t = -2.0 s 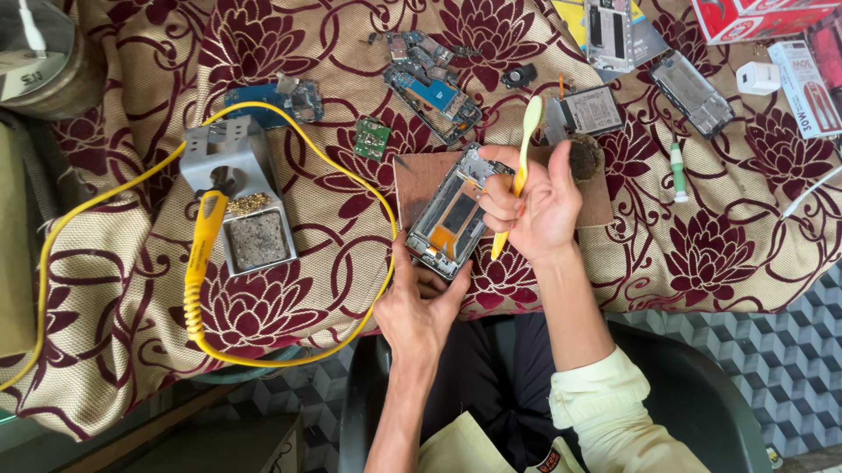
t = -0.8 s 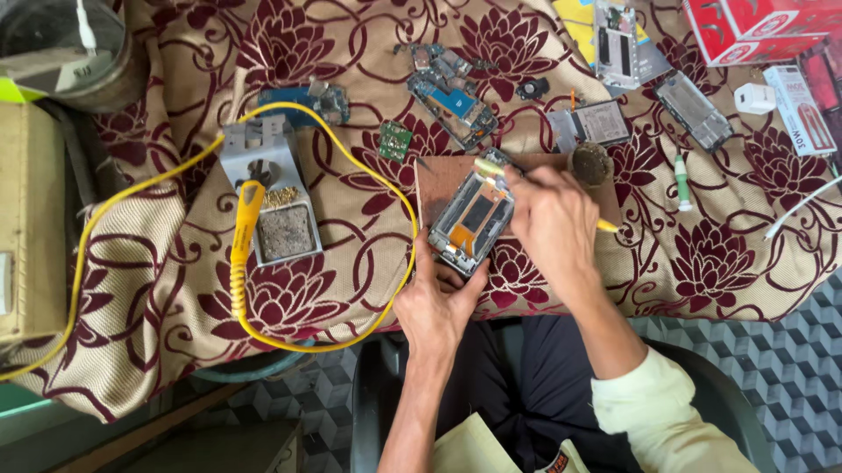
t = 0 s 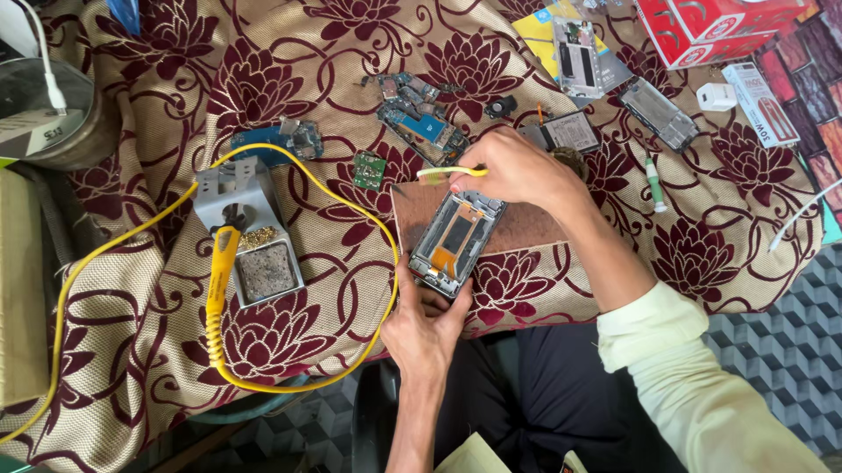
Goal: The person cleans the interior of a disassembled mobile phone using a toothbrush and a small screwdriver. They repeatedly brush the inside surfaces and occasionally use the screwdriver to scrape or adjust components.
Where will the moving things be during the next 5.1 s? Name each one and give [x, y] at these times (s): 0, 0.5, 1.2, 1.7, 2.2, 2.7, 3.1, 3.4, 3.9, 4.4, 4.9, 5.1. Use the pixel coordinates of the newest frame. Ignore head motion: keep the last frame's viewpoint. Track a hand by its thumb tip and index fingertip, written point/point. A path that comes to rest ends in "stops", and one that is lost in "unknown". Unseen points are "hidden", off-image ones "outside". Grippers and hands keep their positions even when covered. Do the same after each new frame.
yellow-green toothbrush: [482, 172] [472, 173] [461, 178] [463, 167] [464, 158] [496, 162] [496, 205] [488, 211] [487, 224] stops
opened phone frame with orange flex cable: [458, 236] [457, 238] [454, 240] [455, 236] [458, 235] [460, 236] [457, 241] [457, 248] [461, 255] [459, 244] stops
left hand: [466, 285]/[399, 251] [466, 287]/[402, 252] [467, 283]/[402, 249] [466, 285]/[402, 250] [468, 285]/[401, 250] [470, 285]/[406, 251] [472, 288]/[407, 253] [471, 291]/[404, 254] [477, 295]/[414, 260] [472, 292]/[405, 257] stops
right hand: [458, 191]/[454, 179] [460, 195]/[451, 190] [470, 199]/[458, 193] [465, 186]/[454, 181] [467, 178]/[458, 175] [464, 157]/[453, 152] [482, 201]/[481, 180] [466, 208]/[467, 192] [477, 221]/[468, 205] [476, 216]/[465, 197] stops

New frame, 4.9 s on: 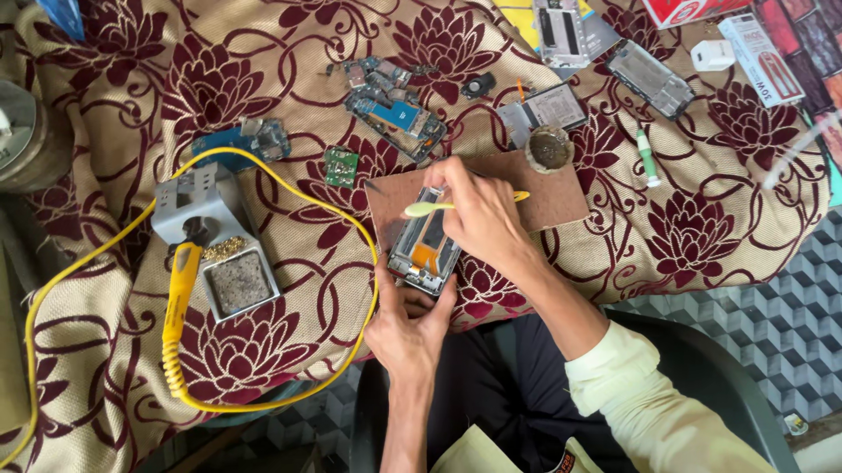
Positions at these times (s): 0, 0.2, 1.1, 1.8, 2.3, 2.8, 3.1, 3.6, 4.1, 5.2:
yellow-green toothbrush: [467, 204] [465, 208] [509, 222] [473, 215] [468, 216] [468, 213] [466, 215] [465, 213] [468, 221] [652, 173]
right hand: [454, 200]/[439, 178] [453, 200]/[438, 182] [472, 181]/[496, 184] [456, 192]/[449, 158] [449, 213]/[434, 185] [454, 210]/[437, 186] [452, 207]/[438, 181] [449, 209]/[436, 187] [452, 222]/[440, 200] [646, 176]/[656, 164]

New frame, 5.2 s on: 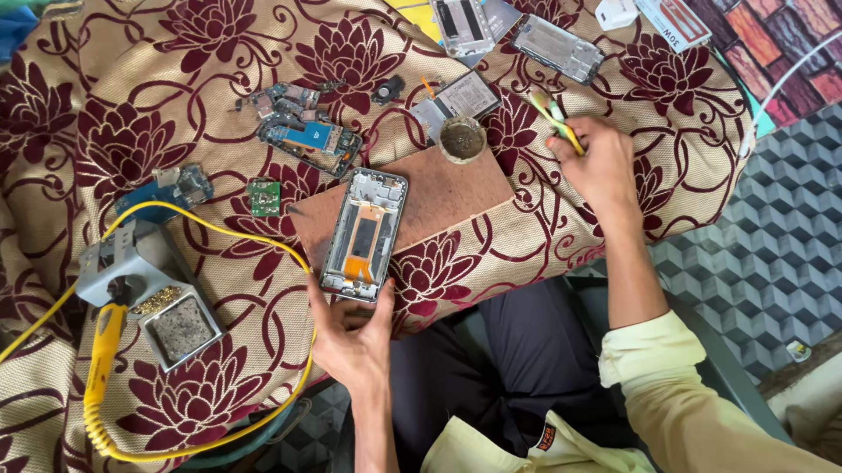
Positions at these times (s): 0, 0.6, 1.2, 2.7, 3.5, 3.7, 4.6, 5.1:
yellow-green toothbrush: [568, 134] [539, 136] [509, 129] stops
small green and white screwdriver: [556, 116] [537, 118] [396, 191] [396, 199] [388, 203] [391, 203] [356, 209] [357, 228]
left hand: [388, 286]/[305, 273] [390, 280]/[314, 266] [387, 279]/[312, 266] [395, 277]/[326, 280] [409, 278]/[331, 266] [409, 277]/[330, 264] stops
right hand: [561, 138]/[568, 124] [531, 133]/[548, 111] [403, 203]/[396, 180] [389, 182]/[380, 183] [376, 192]/[369, 191] [381, 190]/[372, 189] [338, 193]/[344, 192] [339, 195]/[338, 193]

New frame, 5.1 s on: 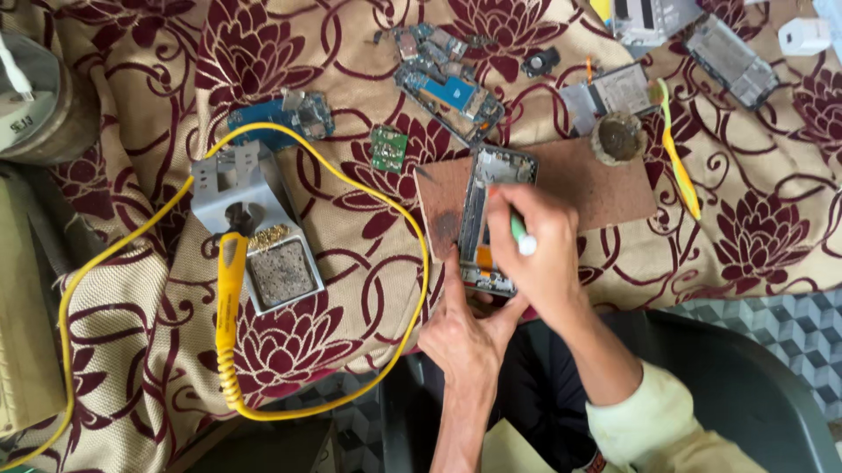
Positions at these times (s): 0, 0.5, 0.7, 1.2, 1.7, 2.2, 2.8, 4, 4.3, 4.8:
small green and white screwdriver: [518, 227] [520, 207] [502, 236] [474, 231] [437, 196] [499, 202] [527, 123] [536, 149] [540, 155] [531, 159]
right hand: [499, 183]/[495, 180] [499, 185]/[499, 181] [492, 188]/[494, 176] [471, 200]/[475, 202] [445, 184]/[460, 177] [490, 174]/[488, 173] [507, 117]/[500, 137] [524, 117]/[511, 156] [528, 119]/[516, 159] [513, 134]/[504, 172]

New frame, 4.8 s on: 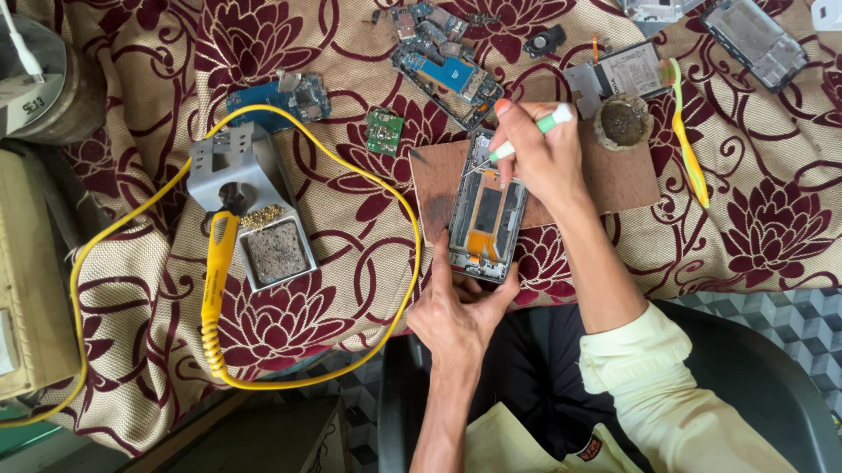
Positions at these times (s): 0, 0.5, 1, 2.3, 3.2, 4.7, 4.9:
small green and white screwdriver: [524, 138] [512, 178] [507, 178] [495, 218] [526, 233] [527, 213] [530, 216]
right hand: [504, 110]/[496, 151] [480, 153]/[482, 186] [479, 160]/[481, 194] [467, 215]/[479, 240] [498, 216]/[496, 230] [503, 203]/[494, 195] [499, 209]/[493, 203]

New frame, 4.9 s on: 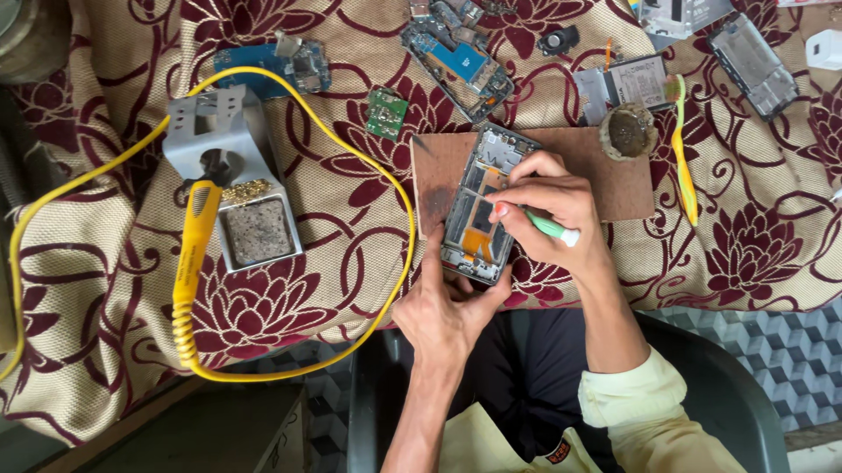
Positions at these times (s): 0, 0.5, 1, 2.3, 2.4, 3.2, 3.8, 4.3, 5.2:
small green and white screwdriver: [529, 217] [537, 212] [532, 211] [534, 212] [535, 213] [534, 218] [524, 225] [528, 228] [524, 197]
left hand: [504, 269]/[441, 222] [506, 270]/[440, 221] [505, 269]/[440, 222] [504, 268]/[440, 222] [504, 269]/[441, 223] [506, 270]/[441, 224] [504, 269]/[441, 228] [504, 268]/[440, 225] [496, 264]/[406, 227]
right hand: [498, 207]/[491, 200] [508, 192]/[499, 185] [506, 195]/[495, 188] [507, 194]/[498, 185] [506, 194]/[496, 186] [498, 198]/[493, 188] [491, 205]/[487, 190] [495, 195]/[485, 188] [526, 214]/[521, 165]

